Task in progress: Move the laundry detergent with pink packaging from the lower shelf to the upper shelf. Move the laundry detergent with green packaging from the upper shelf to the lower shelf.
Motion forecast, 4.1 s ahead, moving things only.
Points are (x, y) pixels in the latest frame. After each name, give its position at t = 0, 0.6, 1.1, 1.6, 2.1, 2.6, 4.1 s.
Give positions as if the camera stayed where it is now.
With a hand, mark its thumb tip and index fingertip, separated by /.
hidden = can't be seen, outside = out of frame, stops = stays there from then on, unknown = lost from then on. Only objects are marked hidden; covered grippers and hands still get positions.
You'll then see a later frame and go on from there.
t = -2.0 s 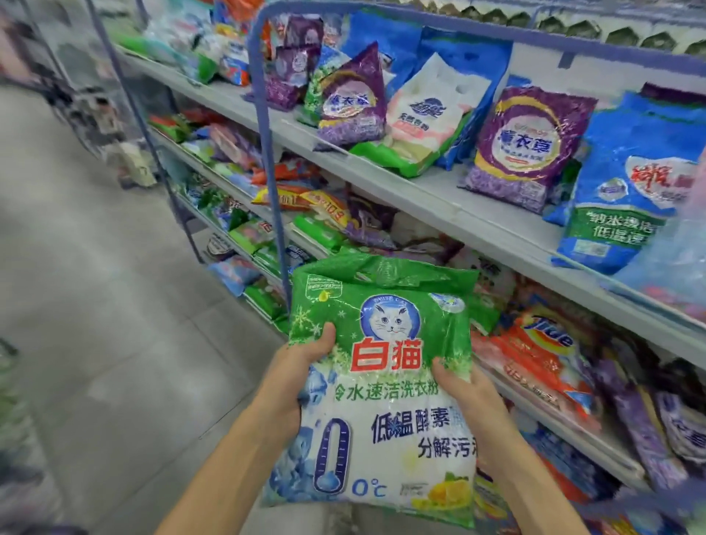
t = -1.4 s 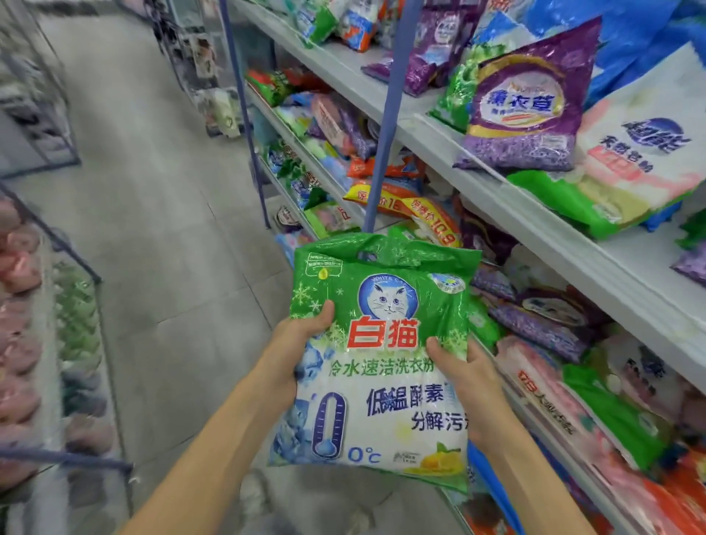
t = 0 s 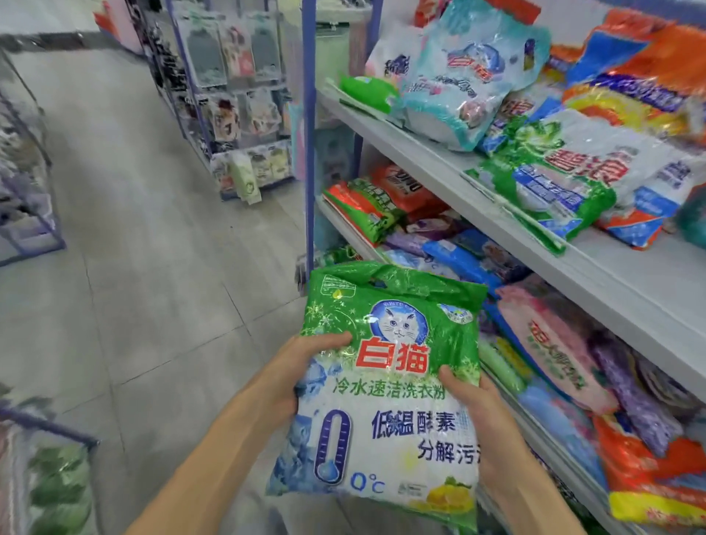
green and white cat-logo detergent bag: (384, 392) (326, 208) (348, 180) (364, 188) (364, 179) (354, 173) hidden
left hand: (357, 343)/(355, 346) (320, 192)/(323, 204) (352, 166)/(355, 175) (361, 179)/(359, 175) (362, 167)/(365, 159) (352, 231)/(368, 218) unknown
right hand: (437, 371)/(441, 359) (366, 211)/(392, 236) (379, 186)/(371, 183) (409, 185)/(426, 201) (391, 195)/(400, 207) (359, 252)/(388, 252) unknown

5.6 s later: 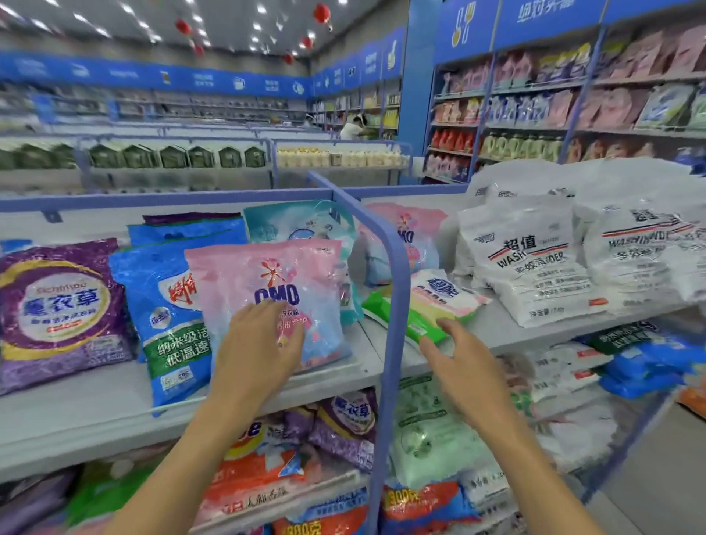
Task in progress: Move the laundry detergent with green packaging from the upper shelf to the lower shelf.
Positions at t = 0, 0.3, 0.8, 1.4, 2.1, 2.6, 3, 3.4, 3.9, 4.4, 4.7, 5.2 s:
left hand: (300, 325)/(284, 306) (288, 318)/(243, 291) (294, 325)/(215, 322) (288, 325)/(269, 314) (442, 300)/(427, 305) (457, 271)/(443, 276) (403, 232)/(405, 238) (388, 237)/(386, 242) (448, 289)/(376, 266) (428, 278)/(380, 255) (431, 276)/(387, 265) (460, 244)/(472, 256)
right hand: (421, 335)/(437, 315) (415, 315)/(419, 296) (406, 323)/(402, 308) (364, 355)/(377, 323) (491, 364)/(467, 328) (508, 278)/(508, 272) (454, 238)/(451, 238) (442, 249)/(434, 256) (456, 298)/(473, 288) (462, 306)/(466, 310) (497, 305)/(484, 294) (541, 264)/(523, 245)

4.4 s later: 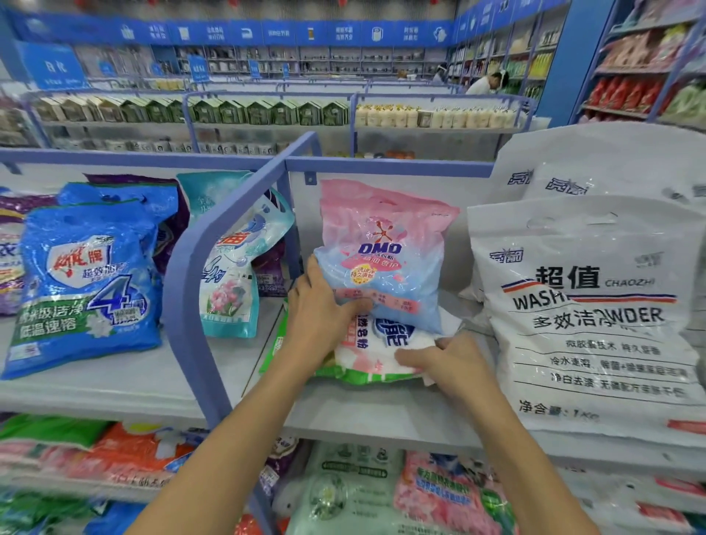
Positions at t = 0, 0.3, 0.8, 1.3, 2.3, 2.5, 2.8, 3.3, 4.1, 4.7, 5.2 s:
left hand: (371, 301)/(315, 256) (382, 299)/(330, 270) (396, 266)/(424, 287) (375, 286)/(386, 289) outside/(149, 501) outside outside outside (2, 420)/outside (27, 435)/(17, 394) outside
right hand: (396, 359)/(409, 364) (438, 378)/(430, 353) (522, 338)/(503, 293) (457, 308)/(444, 306) outside/(221, 484) outside/(34, 531) outside outside (34, 399)/(100, 384) (80, 390)/(116, 368) (42, 435)/(80, 401)

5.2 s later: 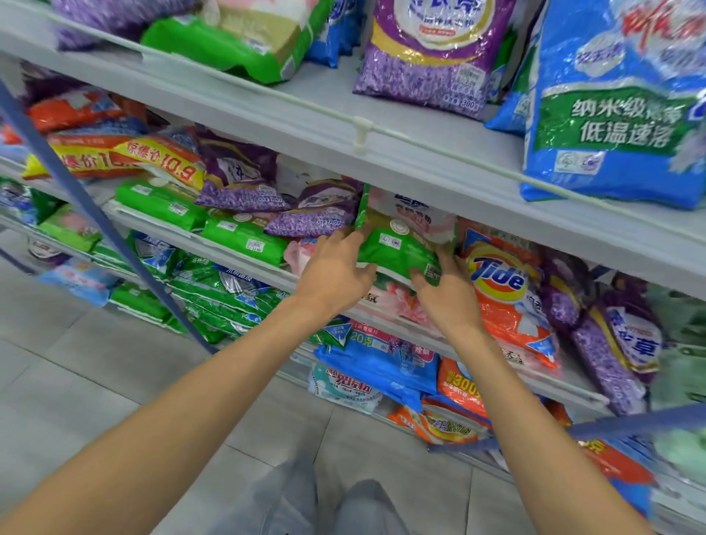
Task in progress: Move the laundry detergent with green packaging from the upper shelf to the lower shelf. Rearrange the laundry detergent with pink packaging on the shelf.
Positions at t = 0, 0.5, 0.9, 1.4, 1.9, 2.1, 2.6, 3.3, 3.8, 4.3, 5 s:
left hand: (375, 265)/(366, 222) (408, 321)/(403, 283) outside/(700, 326) outside outside outside outside outside outside outside outside
right hand: (410, 269)/(431, 243) (466, 335)/(486, 306) outside outside outside outside outside outside outside outside outside

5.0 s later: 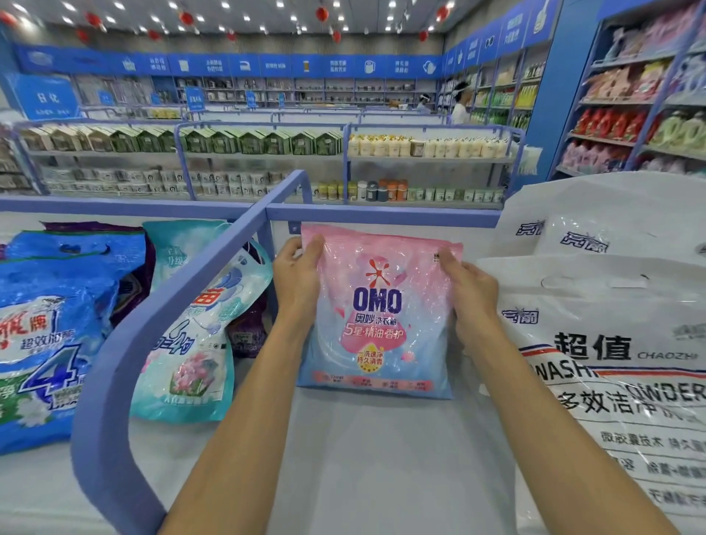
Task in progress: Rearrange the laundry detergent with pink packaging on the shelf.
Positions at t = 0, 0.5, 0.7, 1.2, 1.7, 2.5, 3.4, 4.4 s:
left hand: (321, 238)/(324, 249) (371, 363)/(332, 317) (362, 372)/(331, 311) (352, 416)/(322, 365) outside/(244, 529) outside outside outside
right hand: (437, 250)/(435, 266) (394, 380)/(431, 333) (398, 385)/(423, 332) (419, 427)/(437, 374) outside/(383, 520) outside outside outside

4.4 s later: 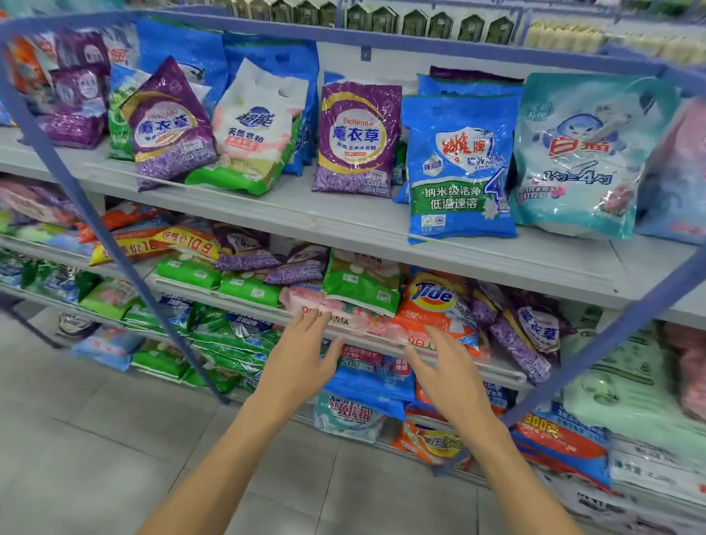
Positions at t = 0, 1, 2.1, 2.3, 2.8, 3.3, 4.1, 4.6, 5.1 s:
left hand: (342, 338)/(327, 308) (184, 192)/(180, 170) (168, 105)/(169, 113) (176, 96)/(176, 103) (246, 82)/(260, 90) (213, 52)/(236, 77) (249, 324)/(271, 315) (212, 304)/(222, 291) (231, 298)/(232, 259)
right hand: (409, 346)/(427, 323) (258, 196)/(288, 178) (258, 137)/(274, 135) (277, 130)/(307, 114) (265, 129)/(309, 123) (286, 140)/(288, 133) (299, 322)/(319, 301) (236, 334)/(262, 311) (247, 299)/(270, 281)

